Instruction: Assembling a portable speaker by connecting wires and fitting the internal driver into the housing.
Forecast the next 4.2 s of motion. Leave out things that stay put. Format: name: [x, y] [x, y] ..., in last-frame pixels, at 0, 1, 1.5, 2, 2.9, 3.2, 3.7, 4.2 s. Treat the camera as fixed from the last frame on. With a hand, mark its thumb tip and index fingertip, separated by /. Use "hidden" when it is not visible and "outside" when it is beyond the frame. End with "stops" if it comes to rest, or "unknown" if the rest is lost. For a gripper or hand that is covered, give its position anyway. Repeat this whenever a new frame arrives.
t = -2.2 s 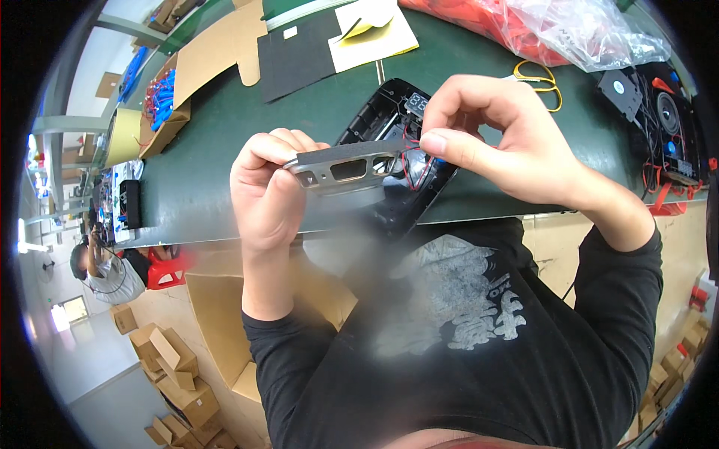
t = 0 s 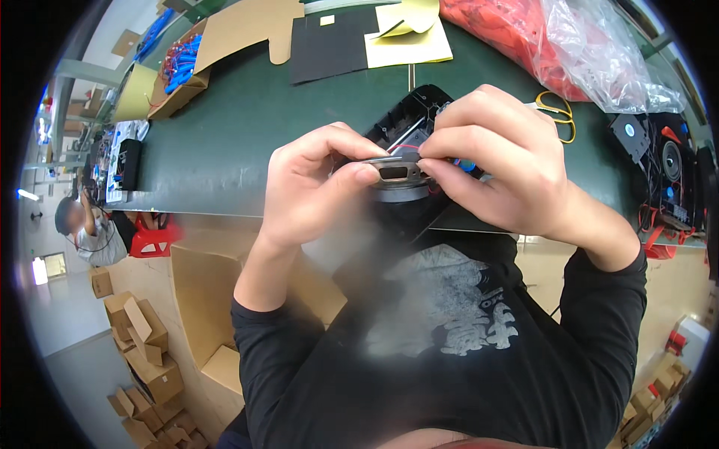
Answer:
round speaker driver with metal frame: [394, 177] [394, 183] [367, 176] [348, 176] [391, 187] [389, 205] [392, 188] [392, 186]
left hand: [372, 175]/[378, 157] [362, 177]/[365, 163] [305, 172]/[303, 162] [275, 166]/[282, 167] [331, 173]/[338, 163] [354, 221]/[347, 212] [357, 208]/[366, 200] [351, 197]/[363, 183]
right hand: [436, 160]/[435, 145] [434, 165]/[440, 152] [426, 170]/[443, 159] [420, 171]/[443, 165] [451, 176]/[458, 164] [501, 124]/[503, 116] [495, 122]/[499, 115] [485, 111]/[482, 99]

